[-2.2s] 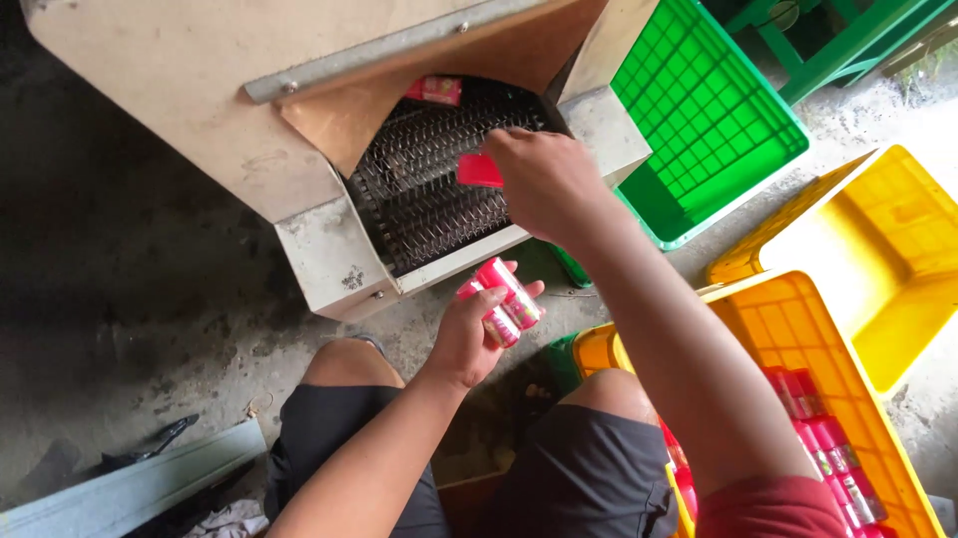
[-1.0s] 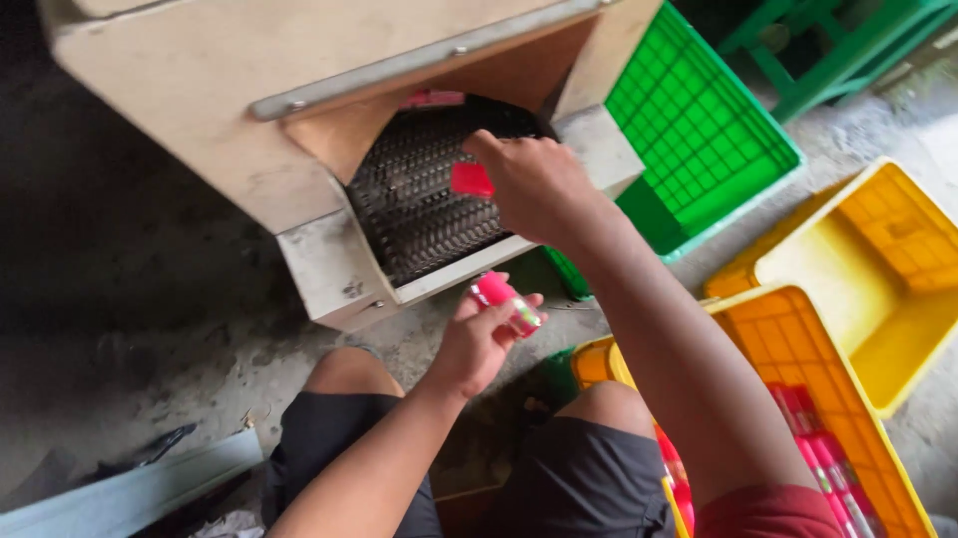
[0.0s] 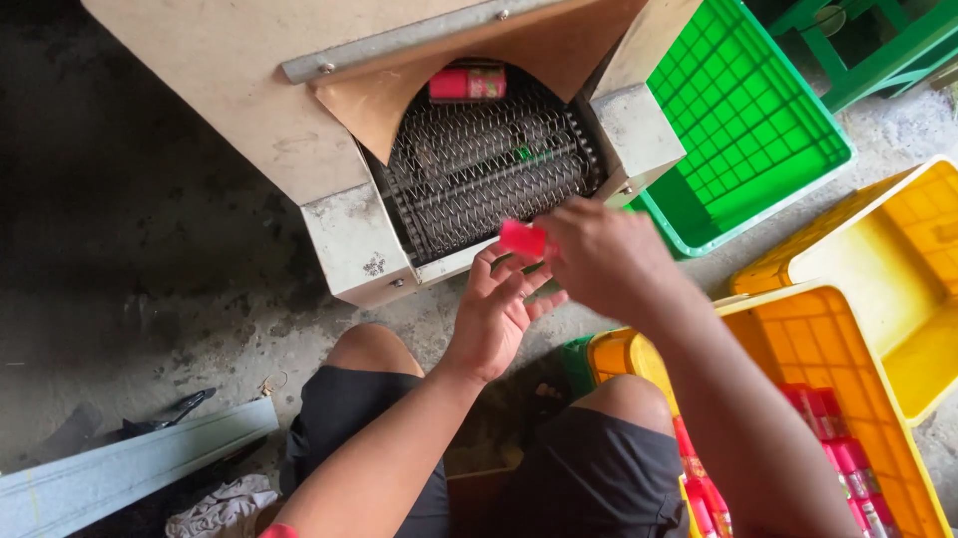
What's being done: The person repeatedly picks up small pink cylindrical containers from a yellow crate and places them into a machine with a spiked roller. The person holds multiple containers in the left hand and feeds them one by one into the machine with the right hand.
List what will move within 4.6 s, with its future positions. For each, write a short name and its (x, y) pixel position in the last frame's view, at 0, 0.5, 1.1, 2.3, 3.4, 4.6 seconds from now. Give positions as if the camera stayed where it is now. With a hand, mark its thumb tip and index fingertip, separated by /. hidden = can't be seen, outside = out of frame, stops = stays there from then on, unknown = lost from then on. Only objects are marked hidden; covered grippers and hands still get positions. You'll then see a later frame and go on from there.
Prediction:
pink-capped small bottle: (528, 241) (472, 158) hidden hidden hidden hidden
bunch of pink bottles: hidden hidden hidden (687, 477) (805, 468) (474, 291)
left hand: (519, 269)/(508, 244) (525, 277)/(525, 244) (662, 347)/(664, 326) (714, 497)/(672, 453) (802, 489)/(774, 397) (445, 295)/(482, 232)
right hand: (556, 262)/(556, 244) (513, 155)/(499, 153) (796, 416)/(791, 407) (702, 480)/(752, 455) (815, 490)/(821, 434) (504, 271)/(523, 188)

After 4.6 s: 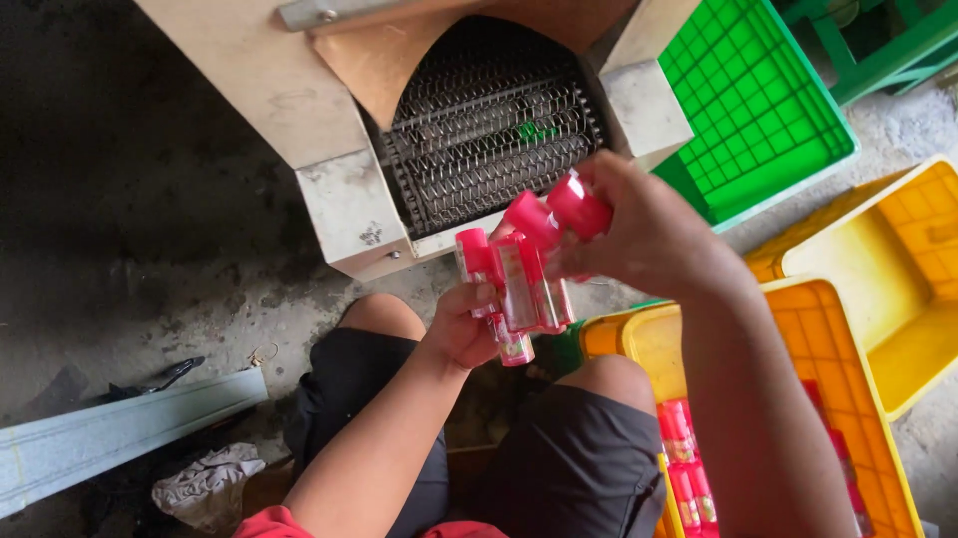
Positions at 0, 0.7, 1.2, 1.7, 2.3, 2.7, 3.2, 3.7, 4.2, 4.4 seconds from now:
bunch of pink bottles: (513, 291) (487, 309) (486, 306) (497, 302) stops
pink-capped small bottle: (534, 224) (447, 121) (431, 67) (431, 67) hidden hidden hidden hidden hidden hidden
pink-capped small bottle: (579, 208) (480, 102) (465, 129) (450, 106) (418, 37) hidden hidden hidden hidden hidden
pink-capped small bottle: hidden hidden hidden hidden (494, 230) (459, 111) (386, 36) (386, 36) (386, 36) hidden
pink-capped small bottle: hidden hidden hidden hidden hidden hidden hidden (518, 196) (446, 126) (455, 107)
left hand: (486, 295)/(519, 233) (459, 319)/(490, 237) (460, 317)/(488, 234) (475, 315)/(501, 232) (491, 308)/(519, 240) (486, 308)/(512, 241) (493, 301)/(511, 243) (495, 287)/(514, 253) (493, 288)/(510, 252) (506, 297)/(520, 259)
right hand: (548, 272)/(566, 191) (486, 141)/(489, 88) (490, 144)/(474, 116) (483, 138)/(468, 93) (534, 292)/(526, 209) (500, 157)/(487, 100) (497, 213)/(490, 148) (517, 241)/(513, 176) (481, 160)/(431, 101) (469, 215)/(463, 152)

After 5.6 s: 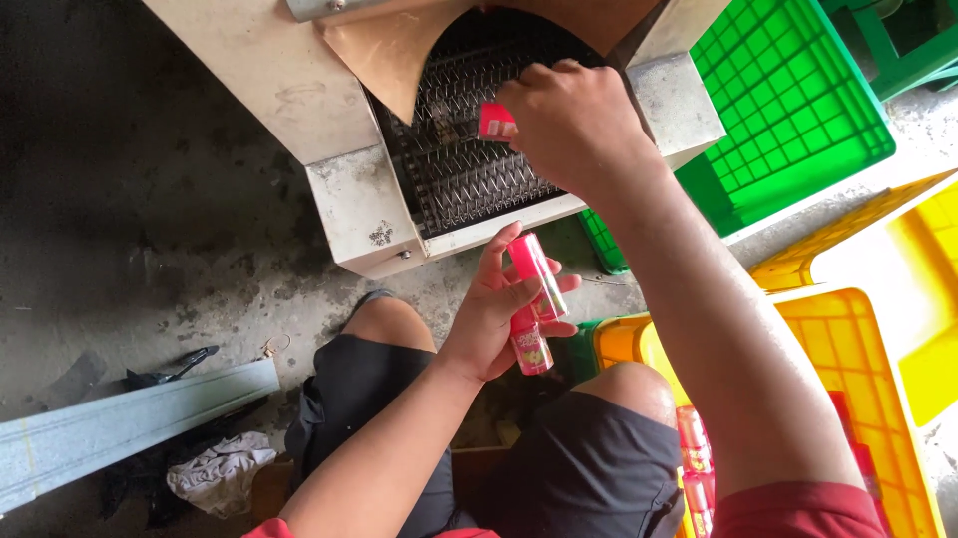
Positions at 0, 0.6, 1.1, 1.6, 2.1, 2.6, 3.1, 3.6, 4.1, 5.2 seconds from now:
pink-capped small bottle: (501, 123) (507, 34) (507, 34) hidden hidden hidden hidden hidden hidden hidden
pink-capped small bottle: hidden (536, 264) (529, 121) (521, 98) (521, 98) hidden hidden hidden hidden hidden
pink-capped small bottle: hidden hidden (533, 330) (538, 308) (549, 194) (493, 133) (532, 76) hidden hidden hidden
left hand: (534, 281)/(520, 222) (547, 270)/(527, 242) (533, 259)/(530, 251) (517, 248)/(522, 252) (503, 256)/(521, 241) (539, 269)/(556, 260) (643, 331)/(646, 310) outside outside outside/(711, 521)
right hand: (526, 129)/(524, 104) (540, 308)/(544, 230) (568, 144)/(554, 118) (550, 330)/(539, 268) (568, 222)/(527, 161) (525, 130)/(482, 98) (788, 411)/(792, 388) outside outside outside/(749, 529)

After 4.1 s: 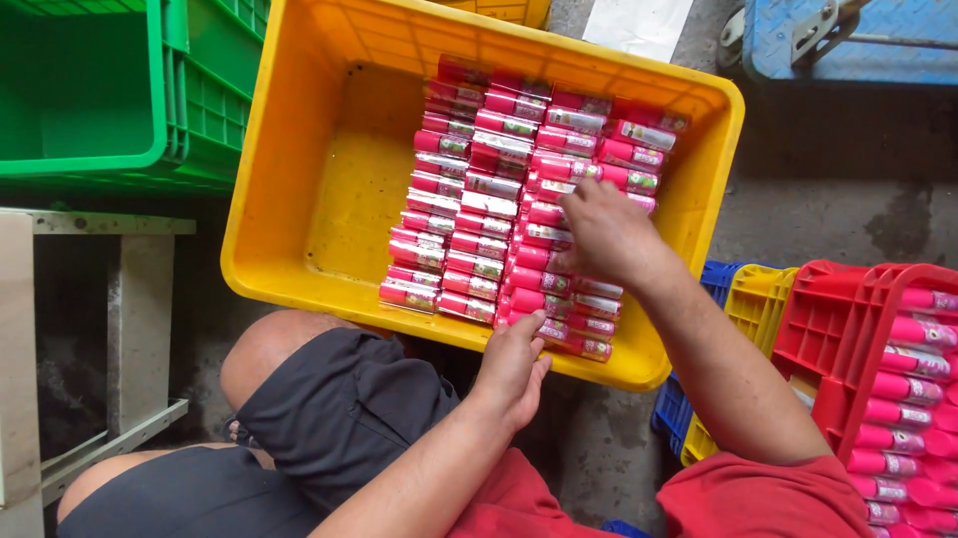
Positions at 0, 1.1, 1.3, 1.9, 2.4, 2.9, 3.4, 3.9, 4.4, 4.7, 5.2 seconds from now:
bunch of pink bottles: hidden (520, 269) (516, 264) (445, 250) (171, 366) outside outside outside outside outside outside
left hand: (547, 299)/(517, 304) (508, 286)/(499, 275) (504, 279)/(505, 268) (450, 260)/(449, 236) (170, 388)/(189, 323) outside outside outside outside outside outside
right hand: (559, 265)/(566, 205) (529, 301)/(539, 228) (520, 298)/(540, 237) (445, 313)/(457, 201) (179, 421)/(149, 316) outside outside outside outside outside outside

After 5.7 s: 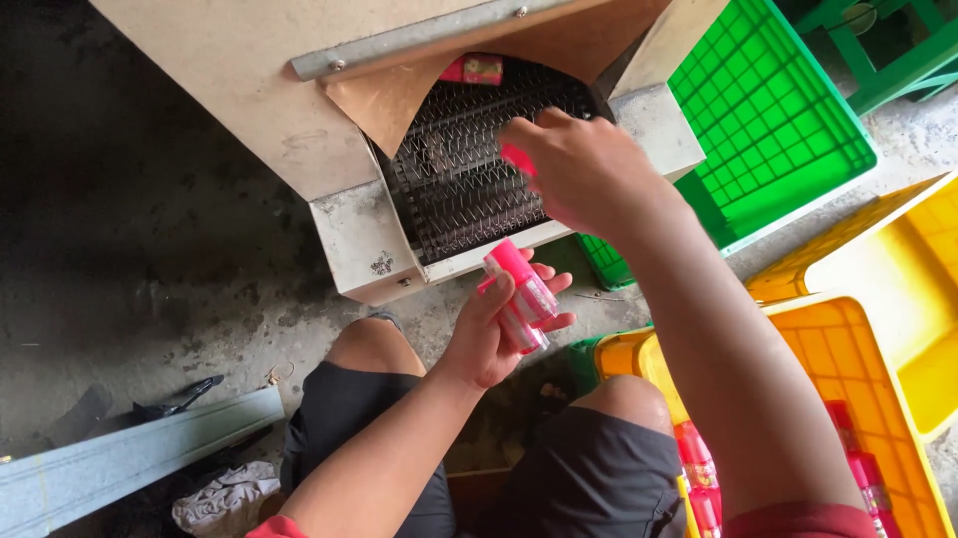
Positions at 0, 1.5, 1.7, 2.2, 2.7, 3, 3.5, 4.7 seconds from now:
pink-capped small bottle: hidden (492, 161) (500, 142) (500, 142) hidden hidden hidden hidden
pink-capped small bottle: hidden hidden hidden (524, 196) (494, 152) (481, 115) (481, 115) hidden
pink-capped small bottle: hidden hidden hidden (521, 299) (529, 281) (523, 273) (515, 180) hidden
left hand: (500, 271)/(522, 254) (527, 274)/(524, 254) (529, 273)/(525, 259) (524, 280)/(512, 261) (532, 279)/(499, 248) (530, 274)/(499, 251) (523, 270)/(499, 242) outside/(744, 491)
right hand: (534, 186)/(517, 145) (528, 176)/(514, 151) (530, 216)/(523, 181) (544, 213)/(535, 187) (529, 192)/(524, 155) (525, 313)/(526, 248) (549, 193)/(547, 184) (793, 508)/(818, 481)

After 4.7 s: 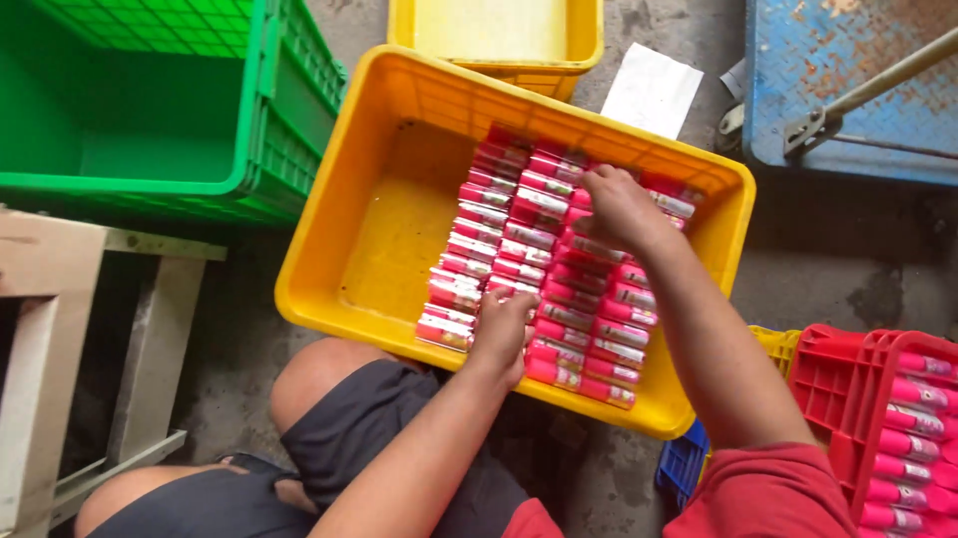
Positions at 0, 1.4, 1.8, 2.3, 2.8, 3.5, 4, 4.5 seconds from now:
bunch of pink bottles: hidden (508, 267) (417, 258) (120, 416) (40, 522) outside (31, 519) (46, 496)
left hand: (553, 295)/(515, 282) (514, 257)/(506, 264) (420, 251)/(402, 231) (94, 414)/(108, 380) outside/(20, 490) outside outside (5, 499)/(8, 467)
right hand: (580, 230)/(578, 186) (522, 302)/(515, 271) (428, 301)/(437, 244) (124, 440)/(61, 360) outside outside outside outside

